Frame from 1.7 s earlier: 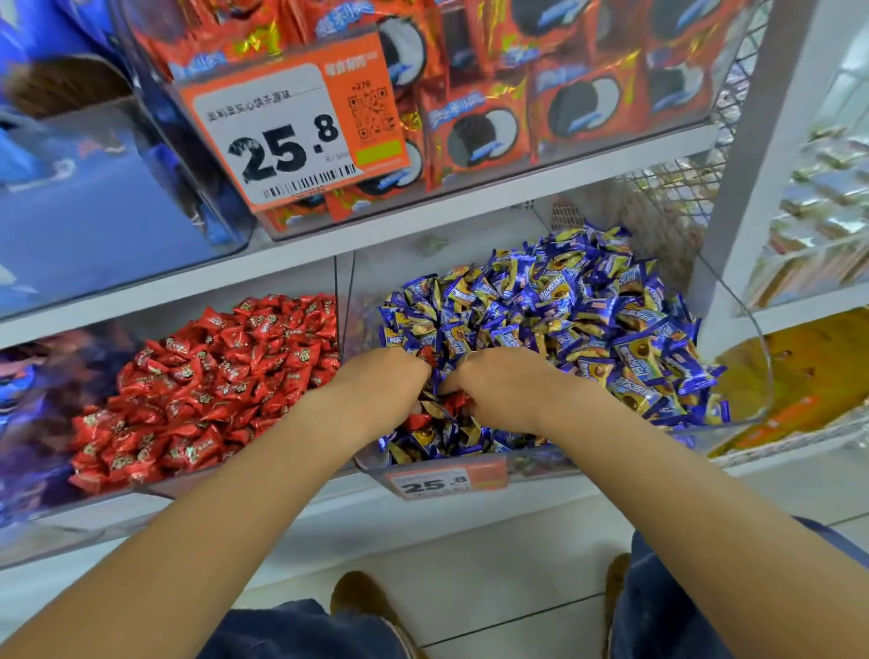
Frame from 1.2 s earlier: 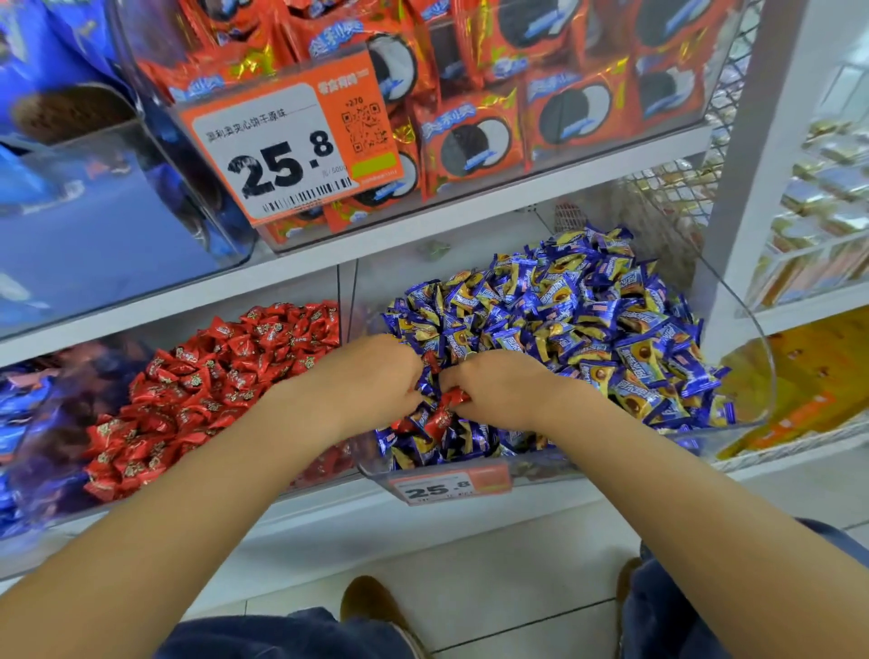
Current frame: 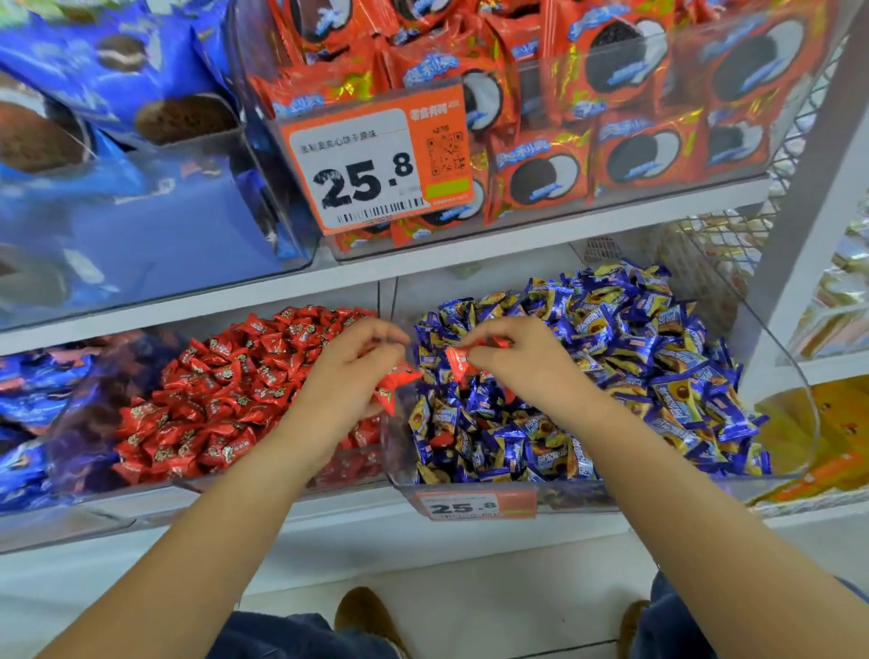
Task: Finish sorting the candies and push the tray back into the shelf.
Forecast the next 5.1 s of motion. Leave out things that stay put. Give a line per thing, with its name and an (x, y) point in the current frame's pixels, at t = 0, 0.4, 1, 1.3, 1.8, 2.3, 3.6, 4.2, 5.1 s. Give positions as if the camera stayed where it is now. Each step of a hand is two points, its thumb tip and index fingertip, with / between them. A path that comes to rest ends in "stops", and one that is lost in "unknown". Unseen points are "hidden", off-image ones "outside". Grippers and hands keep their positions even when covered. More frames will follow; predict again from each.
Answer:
bunch of red-wrapped candies: (462, 361) (285, 369) hidden hidden hidden hidden hidden hidden hidden
bunch of red-wrapped candies: (394, 386) (249, 396) hidden hidden hidden hidden hidden hidden hidden
bunch of red-wrapped candies: hidden hidden hidden hidden hidden (562, 356) (600, 356) hidden hidden
bunch of red-wrapped candies: hidden hidden hidden hidden hidden hidden (466, 473) (448, 371) hidden
left hand: (398, 346)/(411, 343) (252, 355)/(270, 360) (373, 373)/(393, 360) (450, 416)/(442, 416) (426, 431)/(435, 440) (450, 369)/(451, 380) (489, 464)/(528, 497) (497, 351)/(515, 333) (247, 355)/(260, 330)
right hand: (468, 350)/(452, 345) (277, 392)/(280, 359) (539, 361)/(525, 350) (513, 371)/(499, 368) (492, 415)/(490, 421) (547, 365)/(556, 361) (585, 367)/(562, 371) (588, 398)/(557, 406) (350, 367)/(332, 329)

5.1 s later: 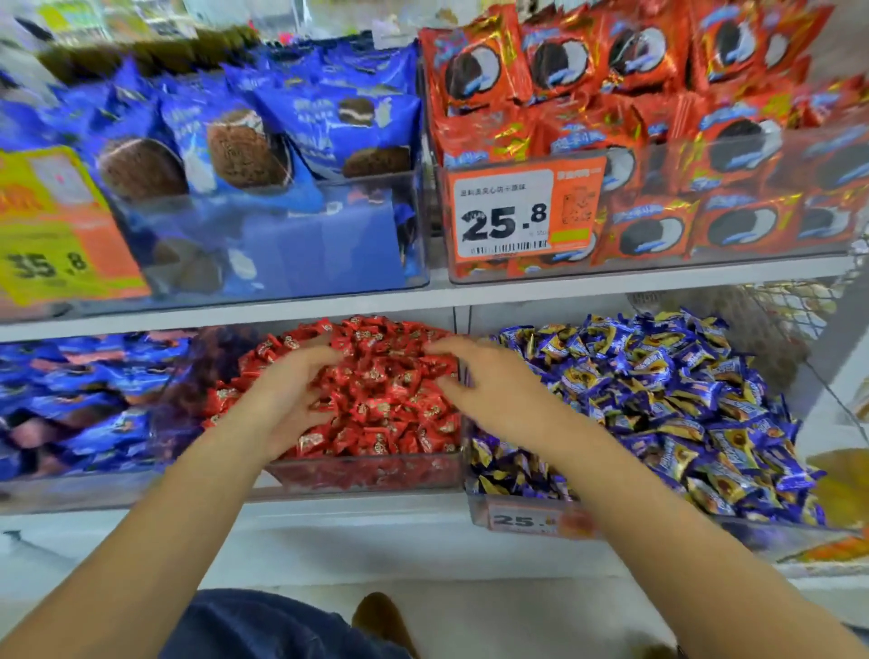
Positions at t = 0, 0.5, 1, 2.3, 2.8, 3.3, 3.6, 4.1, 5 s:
bunch of red-wrapped candies: hidden hidden hidden hidden hidden hidden hidden (518, 451) (571, 468)
right hand: (441, 378)/(424, 342) (826, 402)/(818, 383) (772, 437)/(773, 423) (611, 432)/(587, 395) (613, 481)/(621, 404) (591, 470)/(581, 401) (649, 431)/(616, 348) (664, 408)/(653, 392) (652, 368)/(645, 362)

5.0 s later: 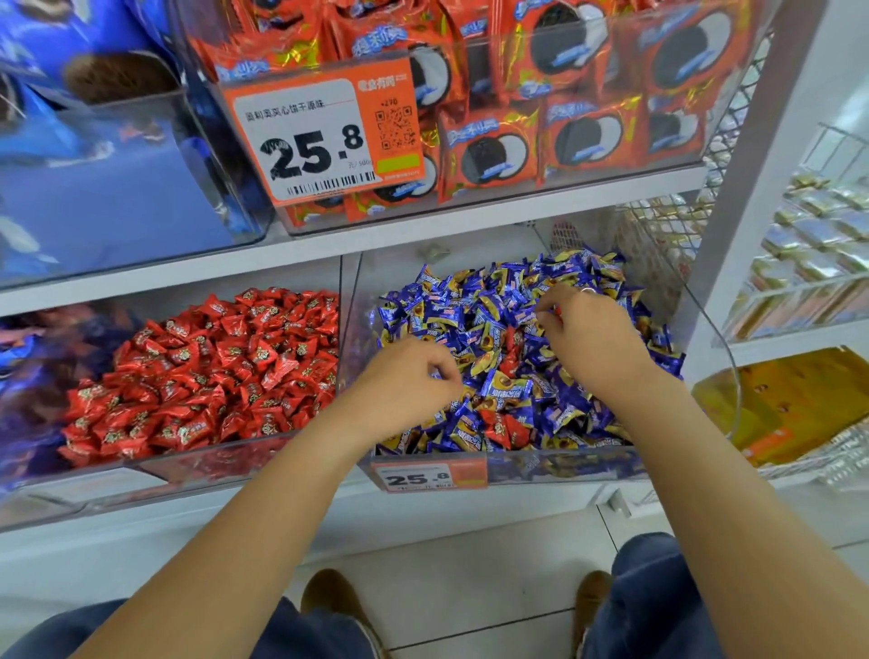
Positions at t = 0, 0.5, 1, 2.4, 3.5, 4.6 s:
bunch of red-wrapped candies: (466, 421) (497, 426) (447, 371) (417, 381) (445, 382) (499, 399)
bunch of red-wrapped candies: hidden (513, 364) (510, 341) hidden (561, 350) (626, 347)
left hand: (455, 384)/(466, 389) (512, 449)/(510, 432) (461, 361)/(448, 363) (425, 396)/(457, 382) (454, 394)/(476, 375) (516, 422)/(527, 399)
right hand: (543, 309)/(539, 304) (529, 368)/(486, 325) (517, 346)/(512, 331) (510, 365)/(496, 364) (549, 340)/(557, 354) (572, 356)/(592, 359)

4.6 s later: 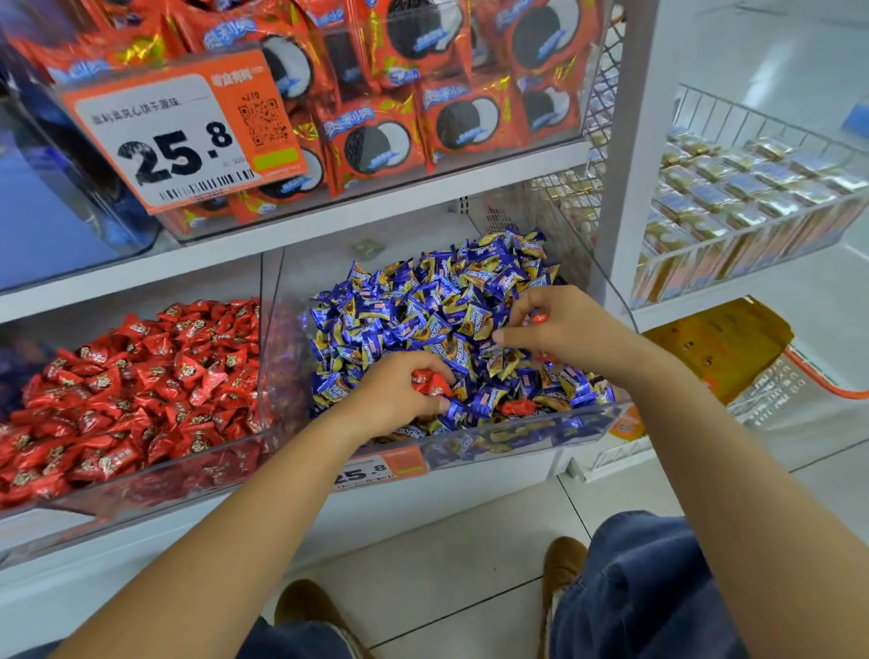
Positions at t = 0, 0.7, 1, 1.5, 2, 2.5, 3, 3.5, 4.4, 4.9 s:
bunch of red-wrapped candies: (432, 385) (399, 351) (295, 331) (78, 367) hidden hidden hidden hidden hidden hidden
bunch of red-wrapped candies: (539, 319) (530, 352) (447, 312) (161, 337) hidden hidden hidden hidden hidden hidden
blue and gold wrapped candy: hidden (423, 391) (338, 367) (126, 391) (150, 401) hidden hidden hidden hidden hidden
left hand: (451, 405)/(458, 381) (428, 365)/(426, 341) (338, 343)/(329, 317) (107, 345)/(107, 336) (157, 395)/(143, 391) (330, 361)/(309, 304) (398, 427)/(437, 452) (393, 360)/(450, 337) (303, 367)/(299, 308) (290, 384)/(307, 317)
right hand: (491, 334)/(511, 335) (499, 372)/(510, 365) (415, 320)/(401, 318) (124, 355)/(153, 321) (290, 349)/(280, 350) (467, 312)/(449, 316) (570, 313)/(564, 303) (547, 338)/(549, 324) (446, 427)/(421, 389) (382, 412)/(361, 381)

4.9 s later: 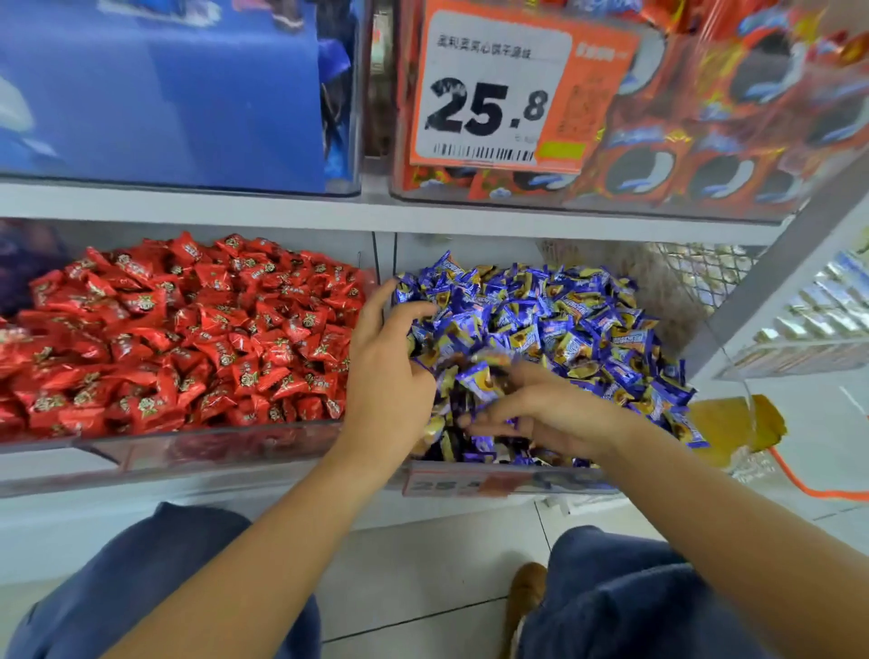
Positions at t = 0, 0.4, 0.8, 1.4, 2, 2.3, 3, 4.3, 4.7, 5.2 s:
left hand: (395, 372)/(432, 306) (398, 369)/(436, 304) (397, 366)/(435, 307) (394, 375)/(441, 315) (392, 371)/(443, 314) (393, 369)/(444, 315) (389, 374)/(437, 320) (612, 455)/(645, 461) (612, 444)/(631, 442) (514, 445)/(520, 421)
right hand: (480, 425)/(460, 385) (568, 353)/(556, 328) (542, 407)/(543, 420) (478, 467)/(440, 438) (562, 382)/(523, 323) (524, 390)/(498, 374) (492, 369)/(476, 330) (711, 404)/(694, 395) (715, 404)/(698, 396) (720, 408)/(699, 400)

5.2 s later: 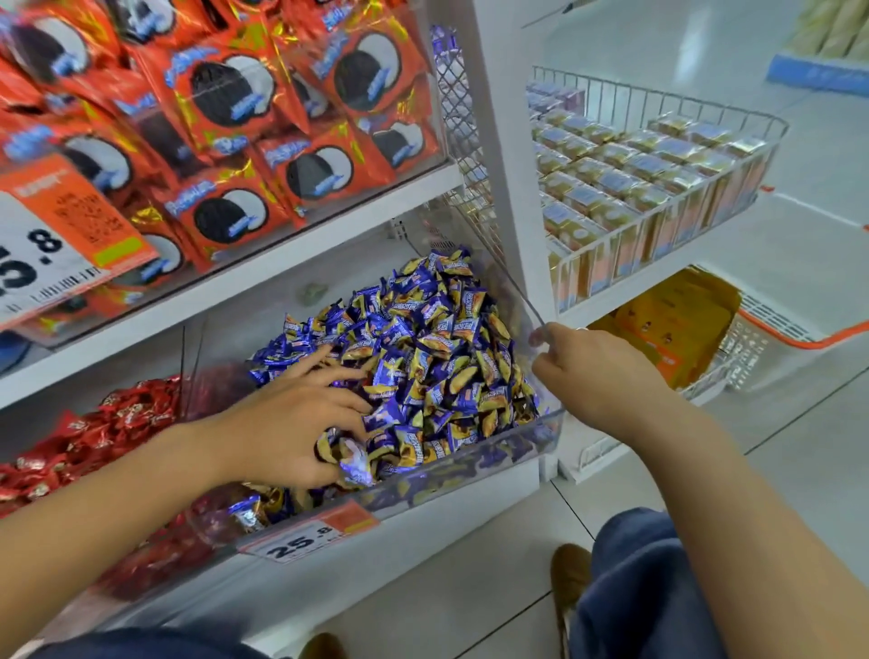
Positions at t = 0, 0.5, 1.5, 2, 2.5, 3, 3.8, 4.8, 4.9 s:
left hand: (352, 475)/(368, 445) (414, 451)/(459, 385) (488, 428)/(518, 389) (371, 448)/(388, 422) (332, 435)/(317, 359) (325, 422)/(314, 372) (313, 403)/(298, 357) (247, 401)/(244, 361) (250, 396)/(248, 360)
right hand: (539, 343)/(535, 340) (538, 340)/(531, 334) (537, 346)/(531, 338) (531, 342)/(529, 321) (479, 354)/(477, 335) (438, 341)/(458, 358) (479, 351)/(478, 366) (387, 309)/(379, 336) (414, 313)/(403, 333)

